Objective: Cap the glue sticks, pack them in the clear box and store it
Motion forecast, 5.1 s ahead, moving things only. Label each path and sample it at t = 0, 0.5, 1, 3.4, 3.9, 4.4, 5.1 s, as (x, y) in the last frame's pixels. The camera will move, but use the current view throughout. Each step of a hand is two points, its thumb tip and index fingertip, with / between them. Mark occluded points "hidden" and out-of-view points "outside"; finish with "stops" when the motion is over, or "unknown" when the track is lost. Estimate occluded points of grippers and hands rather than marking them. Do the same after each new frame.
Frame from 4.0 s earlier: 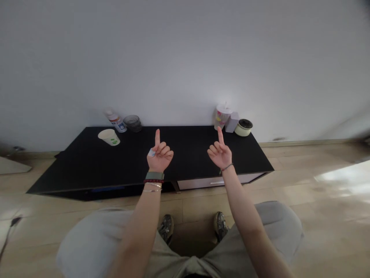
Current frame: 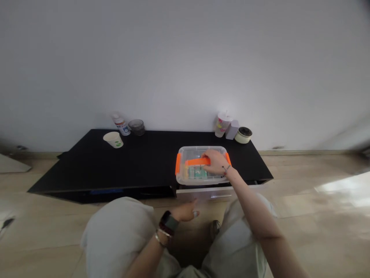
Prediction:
white cabinet drawer: (219, 192) (208, 184) hidden hidden hidden hidden hidden
clear plastic box with orange latches: (202, 171) (193, 154) (190, 150) (180, 147) (174, 142) (173, 142) (165, 141)
clear lid with orange handle: (202, 162) (193, 146) (190, 144) (222, 153) stops
green glue stick: (204, 173) (204, 173) (204, 173) (204, 173) (204, 173) (175, 128) (189, 153)
white glue stick cap: hidden hidden hidden (186, 140) (186, 140) (178, 133) (192, 146)
left hand: (197, 213)/(200, 203) (169, 143)/(166, 141) (171, 146)/(171, 147) (157, 148)/(155, 146) (182, 152)/(182, 150) (181, 153)/(182, 149) (194, 155)/(196, 158)
right hand: (205, 166)/(202, 160) (203, 143)/(203, 139) (207, 140)/(207, 141) (223, 154)/(227, 156) unknown

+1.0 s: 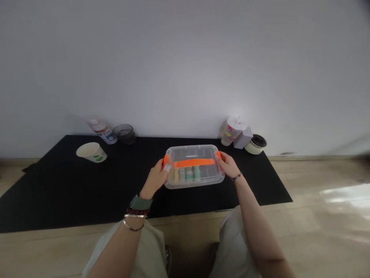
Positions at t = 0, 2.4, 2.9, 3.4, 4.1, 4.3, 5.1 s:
clear plastic box with orange latches: (194, 168) (180, 160) (173, 160) (172, 160) (161, 159) stops
clear lid with orange handle: (194, 163) (232, 170) stops
green glue stick: (197, 173) (197, 173) (197, 173) (182, 151) (194, 188) (193, 188) (193, 181)
white glue stick cap: hidden (189, 155) (189, 155) (178, 147) (199, 175) (200, 177) (212, 170)
left hand: (169, 163)/(169, 162) (150, 164)/(149, 160) (184, 175)/(184, 169) (182, 175)/(183, 167) (200, 181)/(202, 180) (201, 180)/(202, 187) (194, 186)/(194, 179)
right hand: (215, 156)/(214, 155) (233, 169)/(237, 171) unknown

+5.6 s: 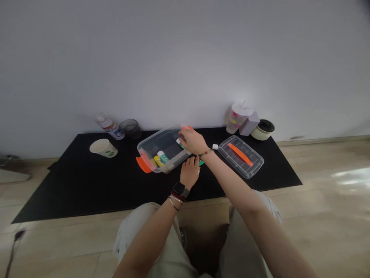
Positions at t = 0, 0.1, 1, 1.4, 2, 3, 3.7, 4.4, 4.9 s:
green glue stick: (182, 144) (179, 143) (207, 160) (204, 170) (206, 179) (200, 178) (198, 192) (204, 167) (206, 162)
white glue stick cap: (179, 141) (177, 141) (209, 150) (207, 162) (213, 168) (209, 166) (214, 156) (217, 150) (217, 150)
left hand: (198, 168)/(198, 160) (198, 168)/(198, 162) (210, 169)/(207, 158) (212, 169)/(209, 170) (209, 165)/(209, 181) (206, 166)/(206, 179) (201, 182)/(204, 193) (210, 175)/(207, 167) (203, 172)/(196, 157)
right hand: (181, 138)/(179, 137) (176, 143)/(177, 141) (205, 157)/(207, 144) (202, 159)/(207, 163) (209, 161)/(213, 168) (207, 158)/(208, 165) unknown

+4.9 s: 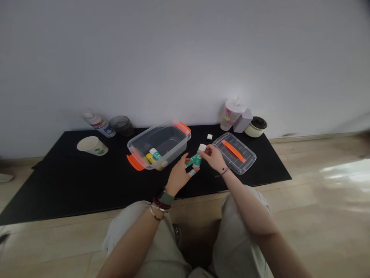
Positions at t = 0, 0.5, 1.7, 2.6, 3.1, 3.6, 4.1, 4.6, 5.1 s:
green glue stick: (198, 158) (210, 157) hidden (215, 159) stops
green glue stick: (156, 154) (156, 154) (162, 128) (193, 193) (195, 167) (191, 158) (190, 161) (189, 165) (189, 165)
yellow glue stick: (150, 158) (150, 158) (150, 158) (150, 158) (150, 158) (150, 149) (151, 140) (194, 169) (196, 189)
white glue stick cap: (153, 151) (153, 151) (158, 116) (192, 144) (205, 154) (204, 158) stops
yellow glue stick cap: (149, 156) (149, 156) (149, 156) (149, 156) (149, 156) (147, 145) (145, 133) (197, 160) (242, 133)
left hand: (196, 169)/(190, 154) (186, 165)/(188, 156) (184, 160)/(184, 151) (201, 177)/(201, 193) (194, 172)/(194, 165) (191, 159)/(192, 154) (190, 161)/(190, 156) (199, 165)/(200, 169) (199, 176)/(201, 191)
right hand: (198, 152)/(205, 154) (208, 157)/(211, 155) (159, 133)/(163, 123) unknown

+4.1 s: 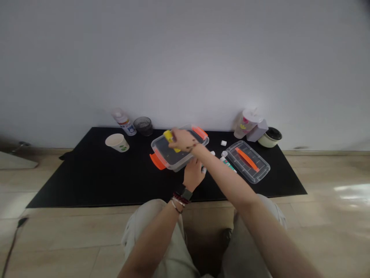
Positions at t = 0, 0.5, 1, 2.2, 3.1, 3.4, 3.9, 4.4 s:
yellow glue stick: (172, 141) (209, 173) (211, 193) (218, 167) (220, 169) stops
yellow glue stick cap: (168, 134) (215, 165) (265, 143) (234, 161) stops
left hand: (206, 165)/(206, 161) (216, 170)/(215, 174) (216, 180)/(216, 196) (221, 170)/(217, 166) (207, 228)/(210, 224) (207, 228)/(210, 225) (206, 229)/(208, 226) (204, 213)/(203, 215)
right hand: (169, 146)/(173, 138) (212, 162)/(216, 165) (245, 142)/(237, 144) (233, 154)/(229, 152) (212, 198)/(206, 191) (202, 179)/(198, 173) (205, 176)/(203, 172) (230, 190)/(229, 195)

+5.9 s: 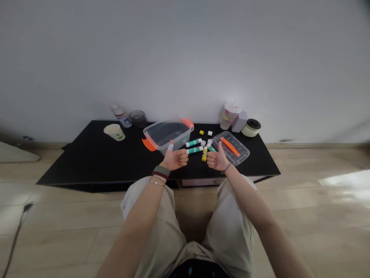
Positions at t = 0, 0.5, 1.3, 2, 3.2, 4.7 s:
white glue stick cap: (203, 143) (203, 143) (202, 137) (204, 133) (198, 141) (198, 142)
left hand: (173, 140)/(176, 154) (194, 152)/(192, 154) (194, 153)/(194, 149) (197, 144)/(197, 145) unknown
right hand: (218, 141)/(215, 156) (207, 146)/(208, 147) (202, 142)/(204, 141) (203, 140)/(203, 138) (199, 141)/(199, 149) (199, 142)/(200, 150)

